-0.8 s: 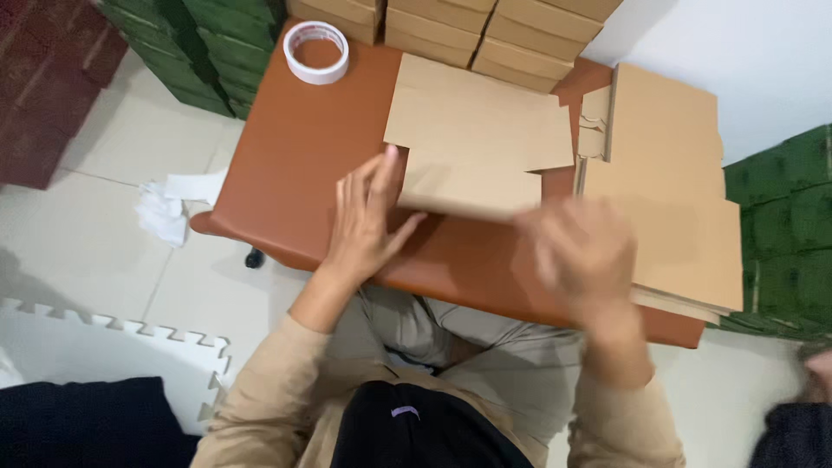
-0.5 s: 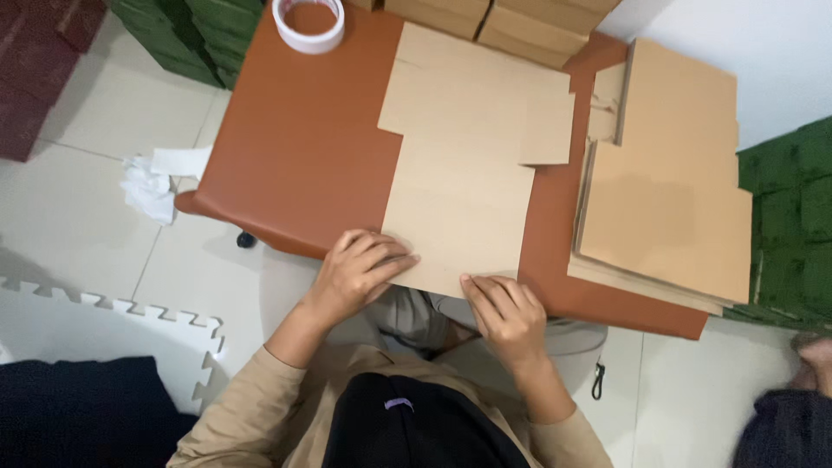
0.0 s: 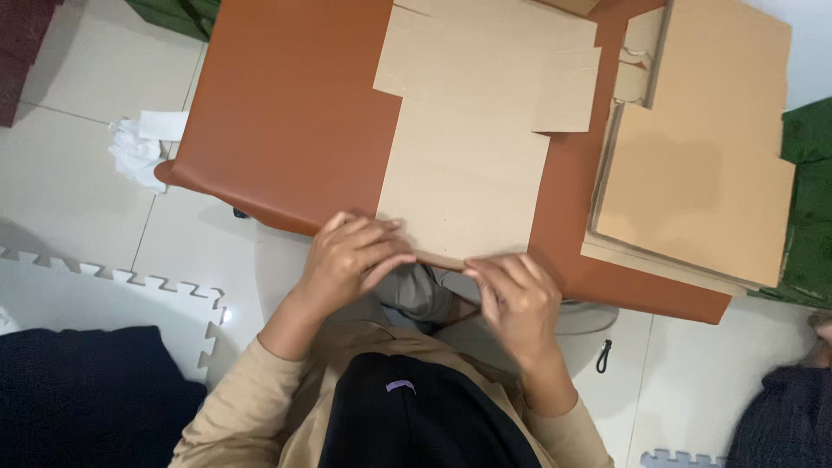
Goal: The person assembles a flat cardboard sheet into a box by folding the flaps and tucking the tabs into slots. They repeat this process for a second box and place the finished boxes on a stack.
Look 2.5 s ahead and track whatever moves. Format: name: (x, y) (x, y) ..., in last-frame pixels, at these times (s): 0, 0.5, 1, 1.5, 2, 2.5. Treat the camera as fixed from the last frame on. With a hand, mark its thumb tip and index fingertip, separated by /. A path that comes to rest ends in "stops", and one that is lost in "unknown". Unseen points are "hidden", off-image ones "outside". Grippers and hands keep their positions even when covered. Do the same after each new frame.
flat die-cut cardboard sheet: (474, 127) (482, 121) (472, 120) (478, 125) (483, 119) (487, 152)
left hand: (413, 259)/(408, 252) (392, 224)/(386, 223) (385, 216)/(388, 207) (367, 215)/(408, 219) (396, 269)/(407, 208) (386, 260)/(372, 255)
right hand: (470, 267)/(469, 265) (500, 261)/(500, 260) (408, 277)/(407, 244) (442, 289)/(444, 254) (494, 286)/(518, 238) (499, 286)/(523, 247)

